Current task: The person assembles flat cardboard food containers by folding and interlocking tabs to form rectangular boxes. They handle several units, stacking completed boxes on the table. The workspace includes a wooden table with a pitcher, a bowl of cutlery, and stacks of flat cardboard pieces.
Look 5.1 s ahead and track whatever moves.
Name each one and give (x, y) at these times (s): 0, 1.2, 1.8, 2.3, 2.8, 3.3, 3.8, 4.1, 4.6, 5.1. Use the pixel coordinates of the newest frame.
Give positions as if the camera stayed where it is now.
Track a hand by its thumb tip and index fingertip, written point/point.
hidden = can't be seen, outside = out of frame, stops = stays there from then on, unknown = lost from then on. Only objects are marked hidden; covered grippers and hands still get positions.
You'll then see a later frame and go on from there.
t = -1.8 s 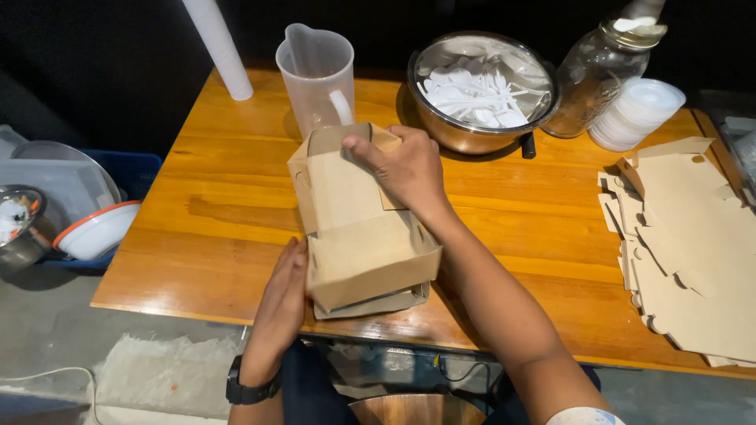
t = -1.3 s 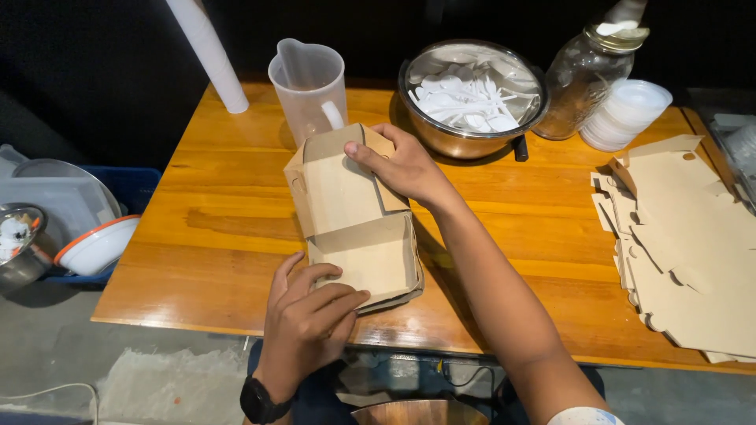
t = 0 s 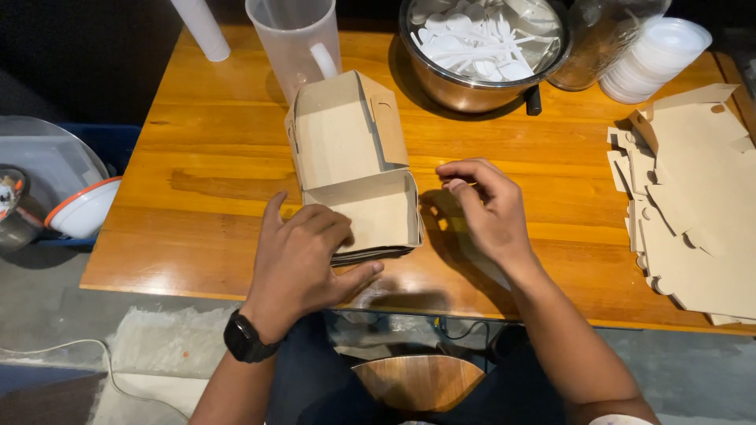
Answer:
folded cardboard clamshell box: (352, 171) (352, 170) (350, 169) (352, 170) (355, 168) (354, 177) (358, 176) (356, 163) (376, 177) (416, 197)
stack of nested cardboard boxes: (376, 251) (376, 251) (376, 251) (376, 251) (376, 251) (376, 251) (376, 251) (376, 251) (381, 205) (415, 215)
left hand: (374, 266)/(346, 246) (436, 249)/(406, 215) (437, 245)/(403, 221) (440, 254)/(403, 225) (439, 248)/(394, 181) (420, 267)/(400, 231) (432, 283)/(405, 227) (265, 163)/(230, 150) (316, 174)/(313, 174) (387, 183)/(377, 158)
right hand: (454, 182)/(442, 169) (424, 207)/(415, 202) (430, 215)/(425, 217) (424, 219)/(422, 225) (420, 210)/(431, 186) (433, 214)/(423, 198) (420, 196)/(408, 192) (432, 169)/(415, 170) (408, 141)/(428, 128) (430, 144)/(438, 129)

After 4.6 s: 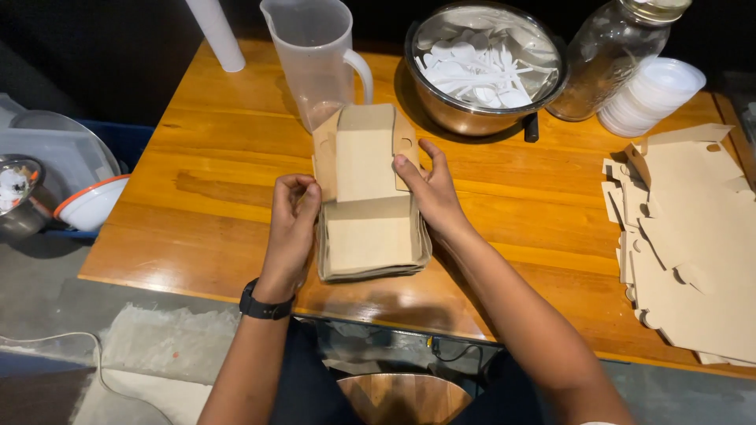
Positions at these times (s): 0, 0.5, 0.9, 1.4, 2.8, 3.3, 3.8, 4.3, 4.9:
folded cardboard clamshell box: (369, 191) (404, 212) hidden hidden hidden hidden hidden hidden hidden
stack of nested cardboard boxes: (371, 218) (401, 231) (377, 201) (349, 200) (337, 178) (337, 166) stops
partly folded cardboard box blank: (697, 210) (697, 210) (697, 210) (697, 210) (697, 210) (737, 228) (748, 185) (611, 121) (648, 91)
left hand: (310, 184)/(308, 184) (374, 197)/(367, 172) (365, 193)/(347, 174) (406, 272)/(423, 244) (295, 184)/(299, 164) (488, 249)/(492, 248) (616, 190)/(619, 175) (565, 82)/(560, 49) (556, 71)/(571, 9)
right hand: (401, 159)/(423, 148) (419, 163)/(429, 149) (411, 174)/(413, 160) (407, 188)/(414, 156) (559, 206)/(573, 191) (657, 194)/(690, 190) (749, 162)/(740, 182) (613, 72)/(606, 101) (585, 53)/(581, 63)

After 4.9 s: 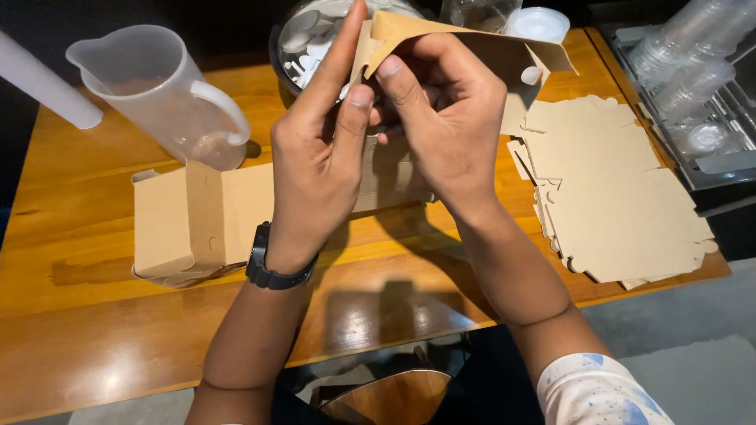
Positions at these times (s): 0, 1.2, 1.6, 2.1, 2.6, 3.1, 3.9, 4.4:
partly folded cardboard box blank: (443, 100) (453, 93) (419, 120) (434, 119) (448, 108) (423, 107) (550, 147) outside
left hand: (362, 87)/(354, 13) (385, 104)/(334, 16) (341, 89)/(312, 21) (320, 91)/(307, 36) (324, 88)/(336, 59) (327, 86)/(310, 19) (350, 108)/(333, 54) (566, 181)/(559, 125)
right hand: (385, 61)/(393, 67) (375, 74)/(373, 78) (423, 71)/(403, 52) outside outside (509, 13)/outside (572, 130)/(598, 89) (579, 176)/(593, 153)

